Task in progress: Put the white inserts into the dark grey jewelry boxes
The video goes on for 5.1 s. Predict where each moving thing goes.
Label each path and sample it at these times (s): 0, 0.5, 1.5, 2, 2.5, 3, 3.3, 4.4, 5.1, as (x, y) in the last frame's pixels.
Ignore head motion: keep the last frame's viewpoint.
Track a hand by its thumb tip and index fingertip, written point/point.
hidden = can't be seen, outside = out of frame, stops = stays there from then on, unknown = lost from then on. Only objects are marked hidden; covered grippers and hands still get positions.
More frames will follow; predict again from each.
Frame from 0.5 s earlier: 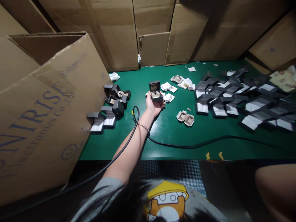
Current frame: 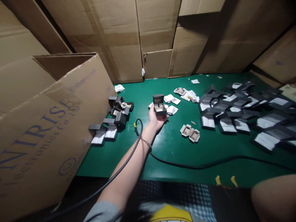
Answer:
dark grey hinged jewelry box: (160, 106) (160, 107) (160, 106) (169, 107) (173, 108) (170, 112) (171, 114) (170, 112) (165, 110)
small flat white insert: hidden hidden (182, 103) (178, 101) (178, 103) (178, 104) (174, 107) hidden hidden
left hand: (153, 104)/(165, 105) (153, 104)/(164, 105) (154, 105)/(166, 105) (166, 105)/(169, 107) (173, 109)/(175, 108) (163, 106)/(173, 108) (166, 106)/(174, 108) (164, 107)/(173, 109) (160, 104)/(167, 104)

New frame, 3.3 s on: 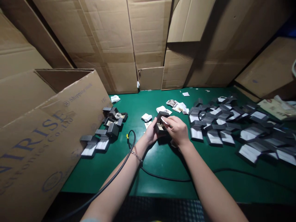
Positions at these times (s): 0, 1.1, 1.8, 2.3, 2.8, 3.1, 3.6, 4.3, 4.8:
dark grey hinged jewelry box: (161, 125) (160, 124) (155, 122) (155, 119) (148, 119) (153, 120) (151, 120) (149, 120) (152, 121)
small flat white insert: (164, 119) hidden hidden hidden (147, 120) (152, 120) (150, 120) (149, 120) (151, 122)
square white card insert: (186, 94) (186, 94) (186, 94) (186, 94) (186, 94) (186, 94) (186, 94) (182, 97) (180, 99)
left hand: (157, 117)/(165, 119) (155, 118)/(163, 120) (151, 115)/(158, 116) (150, 114)/(157, 115) (141, 115)/(151, 115) (145, 114)/(155, 117) stops
right hand: (165, 121)/(160, 119) (163, 124)/(157, 124) (155, 128)/(151, 129) (151, 130)/(150, 125) (167, 124)/(166, 128) (169, 126)/(166, 129) (176, 102)/(177, 100) (182, 98)/(184, 95) (180, 100)/(180, 97)

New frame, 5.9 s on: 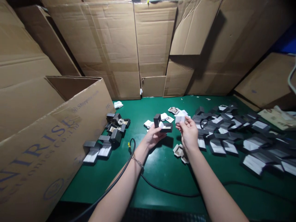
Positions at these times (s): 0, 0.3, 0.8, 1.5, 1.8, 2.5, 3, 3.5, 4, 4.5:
dark grey hinged jewelry box: (162, 125) (163, 125) (162, 126) (164, 127) (164, 127) (165, 127) (162, 124) (156, 123) (151, 125) (155, 126)
small flat white insert: (161, 125) (162, 125) (161, 127) (162, 129) (163, 129) (163, 129) (162, 125) (156, 123) (151, 125) (155, 126)
square white card insert: (180, 119) (176, 121) (168, 123) (165, 126) (164, 127) (167, 124) (181, 122) (171, 130) (174, 124) (180, 121)
left hand: (162, 127)/(162, 123) (157, 123)/(165, 128) (156, 122)/(164, 126) (158, 123)/(164, 126) (160, 125)/(164, 128) (160, 126)/(166, 128) (160, 125)/(160, 125) (160, 126)/(155, 120) (149, 124)/(153, 120) (154, 126)/(157, 121)
right hand: (179, 120)/(183, 117) (176, 121)/(178, 119) (172, 125)/(171, 124) (170, 128)/(167, 127) (169, 129)/(165, 129) (172, 126)/(168, 126) (183, 123)/(178, 118) (176, 131)/(170, 130) (172, 125)/(174, 124) (178, 121)/(182, 121)

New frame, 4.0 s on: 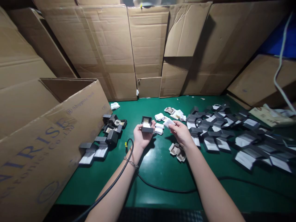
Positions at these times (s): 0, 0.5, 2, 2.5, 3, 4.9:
dark grey hinged jewelry box: (147, 125) (151, 126) (162, 132) (162, 132) (162, 132) (147, 124)
square white card insert: (168, 123) (174, 120) hidden hidden hidden hidden
white two-part folding insert with flaps: (177, 152) (177, 152) (177, 152) hidden hidden (157, 131)
left hand: (145, 124)/(149, 120) (150, 126)/(152, 121) (163, 143)/(164, 129) unknown
right hand: (167, 125)/(169, 123) (173, 120)/(176, 120) (163, 132)/(159, 128) (164, 133)/(160, 130) (165, 134)/(160, 129) (157, 137)/(157, 124)

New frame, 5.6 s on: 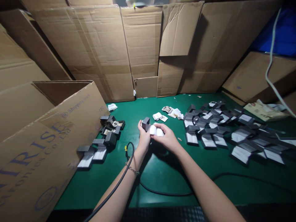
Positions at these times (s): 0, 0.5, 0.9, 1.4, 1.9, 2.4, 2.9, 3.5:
right hand: (152, 136)/(152, 127) (157, 134)/(154, 126) (157, 135)/(152, 126) (159, 134)/(152, 127) (156, 136)/(152, 126) (158, 129)/(158, 120) (158, 128)/(155, 126) (153, 135)/(152, 125)

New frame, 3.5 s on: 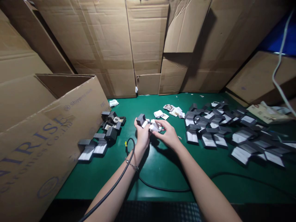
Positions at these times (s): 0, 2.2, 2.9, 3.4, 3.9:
dark grey hinged jewelry box: (142, 121) hidden hidden (152, 122) (151, 126)

